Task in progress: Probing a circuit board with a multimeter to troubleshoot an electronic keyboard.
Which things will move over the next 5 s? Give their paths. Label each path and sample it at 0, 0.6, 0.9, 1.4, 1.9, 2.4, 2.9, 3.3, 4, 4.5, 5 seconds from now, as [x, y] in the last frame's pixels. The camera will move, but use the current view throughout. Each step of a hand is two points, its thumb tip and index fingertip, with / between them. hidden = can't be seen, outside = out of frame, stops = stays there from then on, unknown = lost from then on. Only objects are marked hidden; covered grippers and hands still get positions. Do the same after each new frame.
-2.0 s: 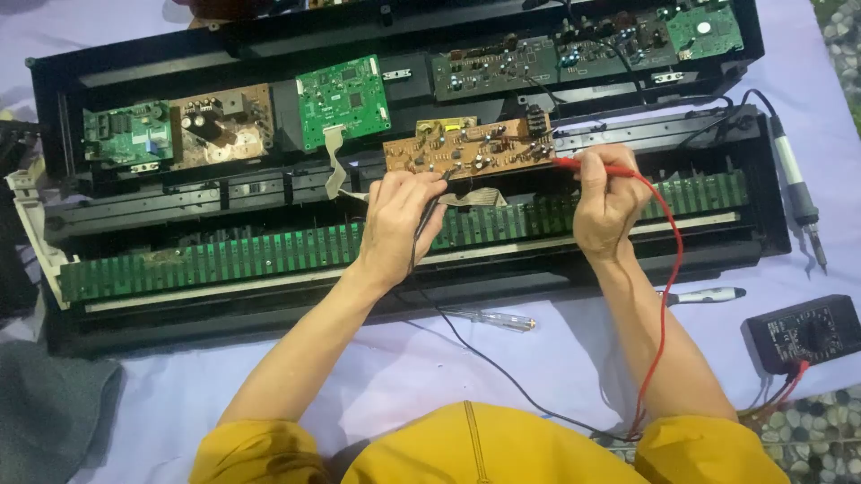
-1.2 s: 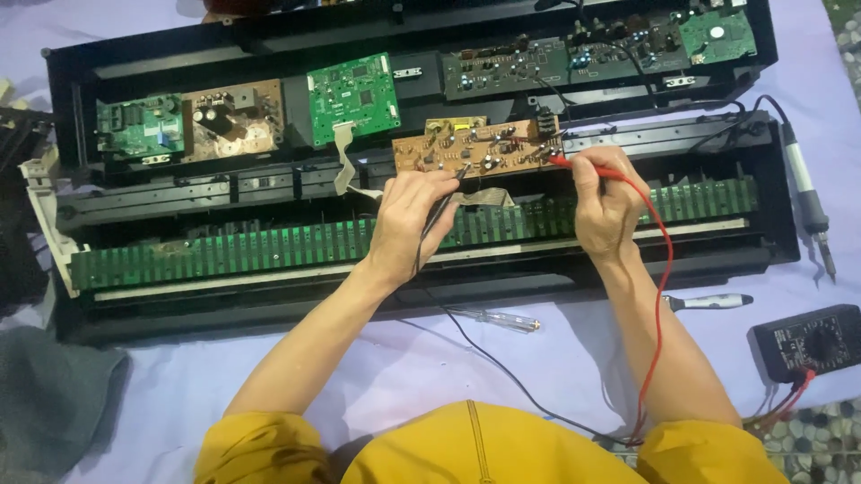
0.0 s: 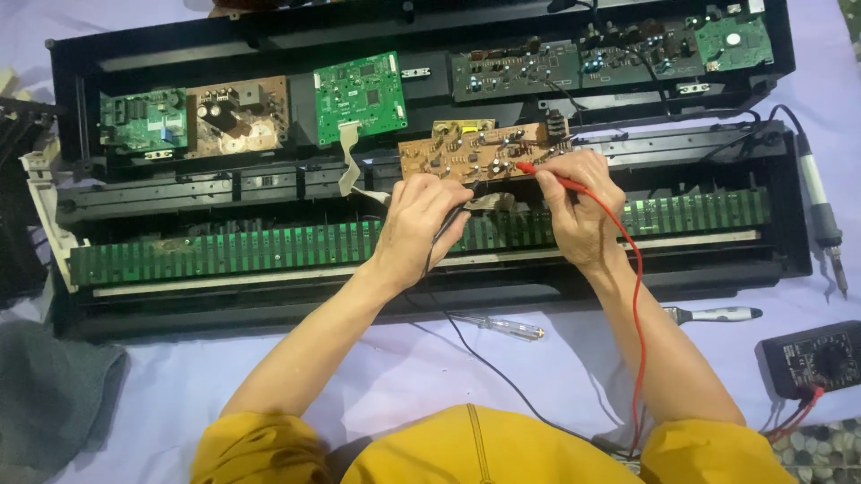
red multimeter probe: [554, 179] [563, 175] [559, 175] [558, 177] [591, 173] stops
right hand: [540, 168]/[537, 170] [555, 163]/[550, 166] [547, 166]/[544, 171] [546, 166]/[544, 173] [588, 155]/[578, 170] stops

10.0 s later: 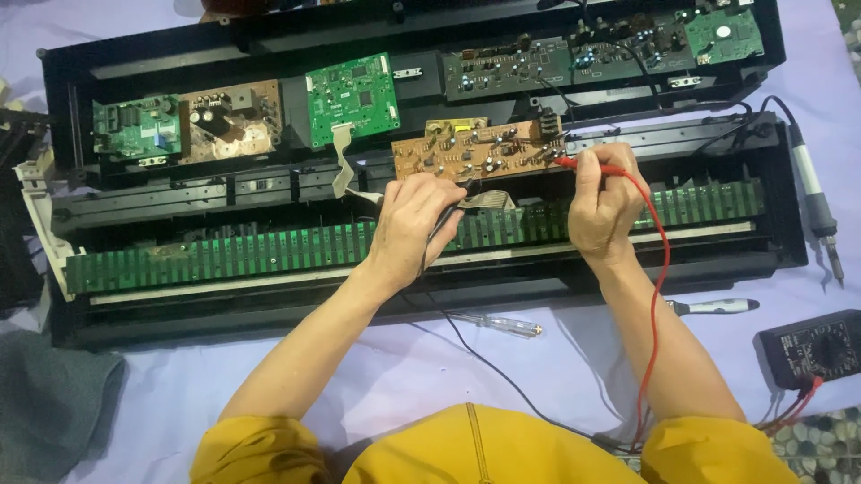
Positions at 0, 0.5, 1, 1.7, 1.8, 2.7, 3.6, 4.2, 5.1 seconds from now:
red multimeter probe: [593, 167] [594, 167] [564, 177] [551, 178] [549, 178] [549, 176] [575, 171] [577, 174] [588, 171]
right hand: [591, 147]/[579, 162] [592, 148]/[581, 165] [553, 163]/[552, 170] [535, 171]/[536, 170] [533, 171]/[534, 171] [537, 170]/[536, 170] [568, 158]/[562, 166] [570, 158]/[564, 169] [583, 154]/[571, 165]

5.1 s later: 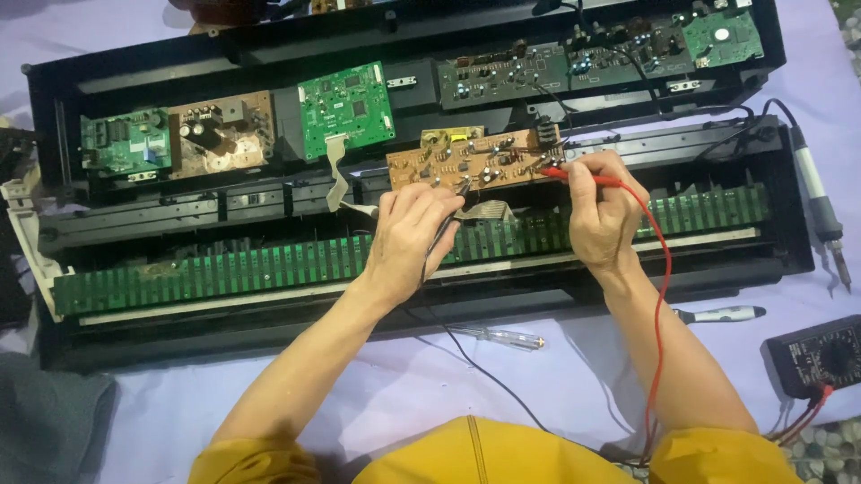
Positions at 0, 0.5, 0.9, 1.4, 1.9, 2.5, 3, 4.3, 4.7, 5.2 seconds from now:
red multimeter probe: [583, 177] [584, 177] [585, 176] [586, 179] [552, 190] [527, 205] [524, 208] [538, 190] stops
right hand: [577, 160]/[566, 171] [580, 159]/[567, 171] [581, 158]/[569, 171] [583, 161]/[568, 173] [538, 178]/[536, 182] [510, 200]/[510, 196] [510, 205]/[507, 197] [528, 183]/[522, 178] stops

